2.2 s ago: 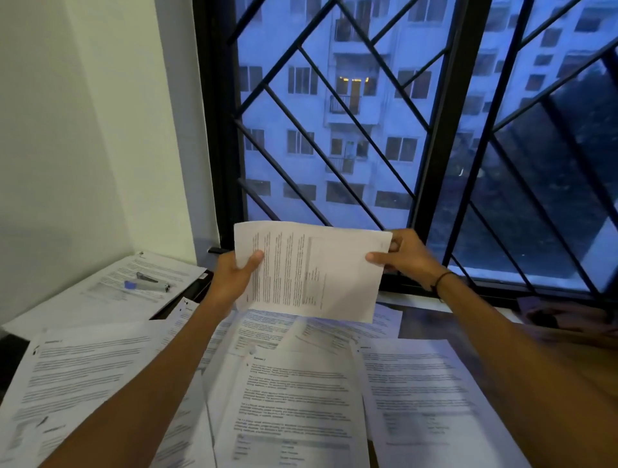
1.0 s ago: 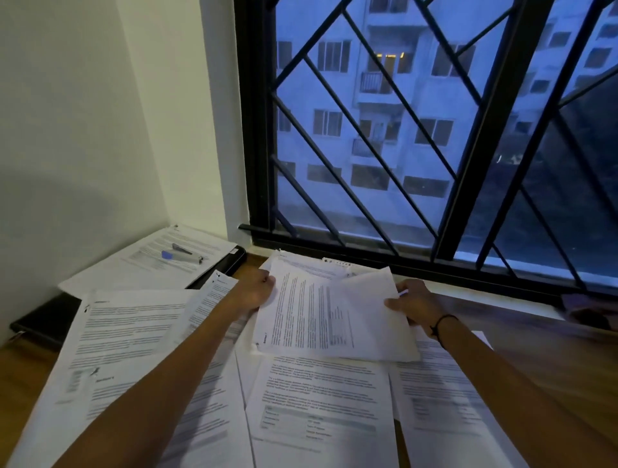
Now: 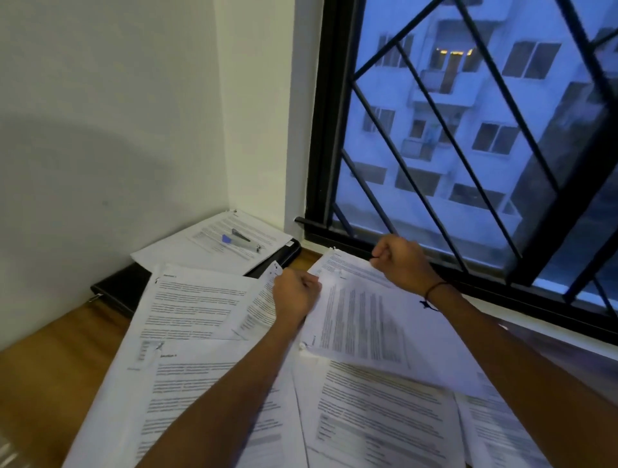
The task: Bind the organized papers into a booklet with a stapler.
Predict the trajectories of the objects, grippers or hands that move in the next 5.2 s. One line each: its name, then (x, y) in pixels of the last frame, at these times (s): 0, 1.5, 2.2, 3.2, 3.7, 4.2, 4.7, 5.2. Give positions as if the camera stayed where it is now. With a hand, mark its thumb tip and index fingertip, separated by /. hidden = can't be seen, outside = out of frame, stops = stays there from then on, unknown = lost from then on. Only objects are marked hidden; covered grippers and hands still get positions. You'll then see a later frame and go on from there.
small blue and silver stapler: (240, 240) (260, 222) (342, 262) (330, 269) (342, 260) (372, 252) (381, 240) (320, 243)
set of printed pages: (384, 330) (364, 324) (380, 325) (381, 332) (380, 328) (372, 323) (323, 277) (236, 266)
left hand: (317, 284)/(320, 282) (313, 287)/(316, 284) (321, 280)/(318, 279) (322, 280)/(322, 281) (321, 277)/(320, 278) (323, 252)/(319, 255) (283, 258)/(283, 260) (208, 243)/(207, 243)
right hand: (373, 263)/(377, 259) (260, 224)/(261, 222) (340, 271)/(335, 265) (326, 274)/(335, 272) (335, 274)/(335, 263) (363, 272)/(379, 259) (356, 244)/(351, 243) (298, 257)/(301, 254)

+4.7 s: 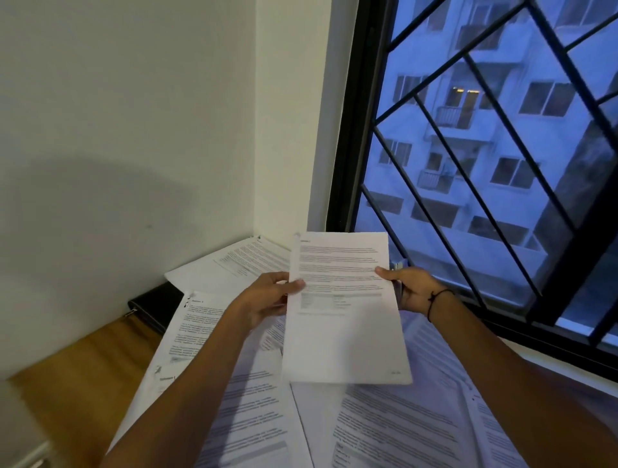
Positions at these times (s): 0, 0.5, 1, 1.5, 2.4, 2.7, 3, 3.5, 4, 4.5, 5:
small blue and silver stapler: (399, 271) (340, 271) (303, 259) (309, 256) (249, 262) (253, 265) (253, 265) (253, 265) (253, 265) (253, 265) hidden
set of printed pages: (344, 304) (262, 289) (228, 268) (234, 272) (224, 280) (208, 282) stops
printed pages with torn corner: (193, 330) (193, 330) (193, 330) (193, 330) (193, 330) (193, 330) (208, 340) (221, 338) (225, 330) (226, 326) (229, 298)
left hand: (305, 284)/(305, 286) (236, 266)/(234, 266) (224, 247)/(230, 228) (248, 274)/(243, 262) (228, 268)/(223, 254) (195, 269)/(177, 288) (199, 307)/(171, 327) (197, 335)/(192, 329) (201, 327)/(201, 315) (207, 315)/(200, 302) (200, 278)/(200, 270)
right hand: (374, 274)/(369, 273) (318, 284)/(321, 281) (284, 276)/(291, 268) (295, 272)/(301, 270) (257, 264)/(265, 249) (261, 267)/(261, 265) (255, 298)/(262, 293) (261, 320)/(264, 296) (269, 308)/(266, 292) (272, 301)/(269, 288) (270, 266)/(286, 234)

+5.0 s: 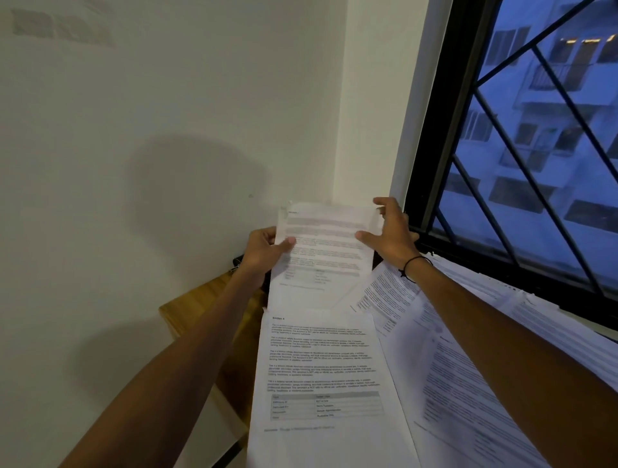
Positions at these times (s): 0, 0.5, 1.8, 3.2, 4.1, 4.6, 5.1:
printed pages with torn corner: (322, 261) (302, 218) (308, 273) (382, 215) (323, 268) (326, 271) (349, 270)
printed sheet with table: (323, 388) (323, 388) (343, 329) (375, 219) (311, 273) (313, 278) (333, 276)
left hand: (294, 241)/(293, 235) (264, 198)/(263, 196) (293, 232)/(290, 233) (360, 210)/(359, 202) (308, 243)/(304, 249) (325, 242)/(325, 248) (349, 240)/(352, 246)
right hand: (356, 234)/(373, 205) (351, 249)/(364, 238) (377, 255)/(380, 254) (397, 225)/(404, 211) (420, 273)/(421, 268) (413, 277)/(416, 267) (436, 301)/(440, 267)

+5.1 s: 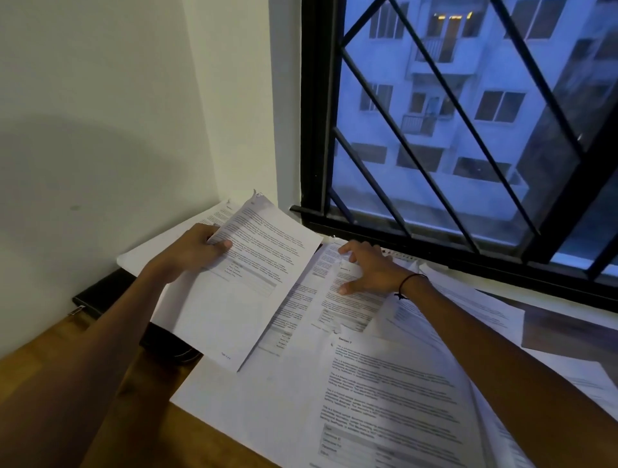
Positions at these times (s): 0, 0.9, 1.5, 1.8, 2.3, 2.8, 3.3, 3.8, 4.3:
printed pages with torn corner: (238, 278) (244, 282) (242, 278) (243, 281) (274, 276) (321, 292) (317, 288) (295, 280) (287, 284)
printed sheet with table: (237, 280) (242, 284) (240, 280) (241, 283) (272, 278) (319, 293) (315, 290) (292, 282) (283, 286)
printed sheet with table: (391, 405) (391, 405) (391, 405) (391, 405) (391, 405) (391, 405) (391, 405) (391, 405) (381, 427)
left hand: (231, 243)/(236, 250) (238, 250)/(246, 255) (237, 249)/(244, 251) (237, 250)/(243, 251) (266, 238)/(268, 240) (319, 250)/(321, 247) (314, 249)/(317, 248) (287, 246)/(288, 247) (278, 252)/(275, 250)
right hand: (336, 294)/(339, 253) (363, 275)/(360, 258) (374, 254)/(370, 247) (375, 251)/(372, 243) (406, 284)/(416, 257) (448, 270)/(440, 247) (444, 268)/(444, 252) (407, 287)/(407, 280) (398, 368)/(379, 313)

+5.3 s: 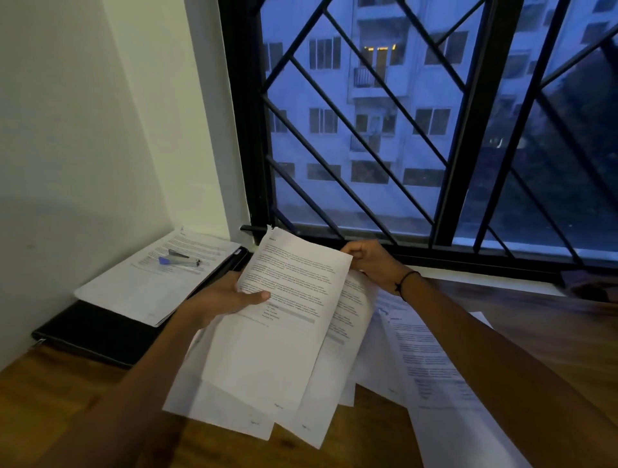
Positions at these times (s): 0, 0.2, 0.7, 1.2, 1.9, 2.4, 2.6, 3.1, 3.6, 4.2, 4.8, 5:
printed pages with torn corner: (278, 317) (277, 303) (298, 266) (302, 237) (298, 234) (277, 220) (269, 217) (286, 242) (287, 242) (286, 314) (279, 324) (273, 332)
printed sheet with table: (278, 318) (277, 305) (298, 266) (302, 237) (298, 234) (277, 220) (269, 217) (286, 242) (287, 242) hidden hidden hidden
printed sheet with table: (328, 352) (330, 328) (300, 267) (301, 237) (299, 233) (275, 218) (266, 215) (283, 240) (284, 241) hidden hidden hidden
left hand: (274, 294)/(274, 278) (269, 281)/(268, 265) (278, 258)/(277, 245) (281, 243)/(271, 227) (264, 210)/(241, 181) (248, 196)/(245, 199) (223, 208)/(221, 203) (246, 237)/(240, 229) (217, 221)/(229, 222) (226, 276)/(236, 276) (226, 286)/(235, 292) (230, 287)/(237, 291)
right hand: (341, 263)/(338, 264) (357, 233)/(348, 256) (318, 270)/(316, 246) (322, 251)/(322, 234) (326, 217)/(327, 215) (325, 213)/(330, 194) (345, 221)/(350, 214) (330, 240)/(329, 231) (330, 246)/(331, 234) (320, 264)/(321, 259) (190, 258)/(193, 251) (165, 264)/(182, 249)

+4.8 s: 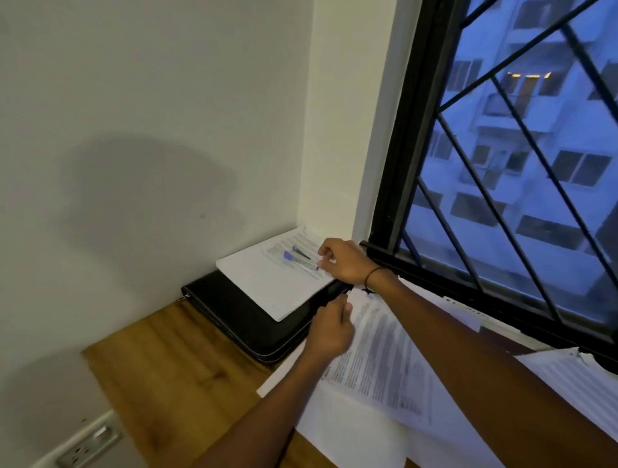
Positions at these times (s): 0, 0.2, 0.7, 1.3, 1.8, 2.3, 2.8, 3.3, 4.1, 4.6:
small blue and silver stapler: (300, 258) (293, 254) (303, 248) (377, 272) (372, 275) (374, 279) (360, 295) (356, 296) (397, 296) (411, 268)
printed pages with torn corner: (396, 367) (385, 372) (389, 369) (423, 374) (416, 372) (410, 372) (406, 392) (407, 395) (399, 380) (337, 291)
left hand: (347, 303)/(354, 313) (349, 305)/(354, 311) (347, 304)/(350, 313) (348, 303)/(353, 313) (349, 302)/(352, 311) (344, 302)/(346, 316) (342, 315)/(343, 326) (342, 316)/(343, 327) (338, 299)/(334, 315) (299, 270)/(288, 275)
right hand: (318, 262)/(320, 256) (291, 259)/(306, 248) (305, 255)/(311, 250) (375, 273)/(373, 273) (365, 288)/(359, 281) (365, 293)/(360, 283) (354, 309)/(356, 302) (352, 305)/(358, 303) (380, 321)/(397, 315) (381, 276)/(380, 278)

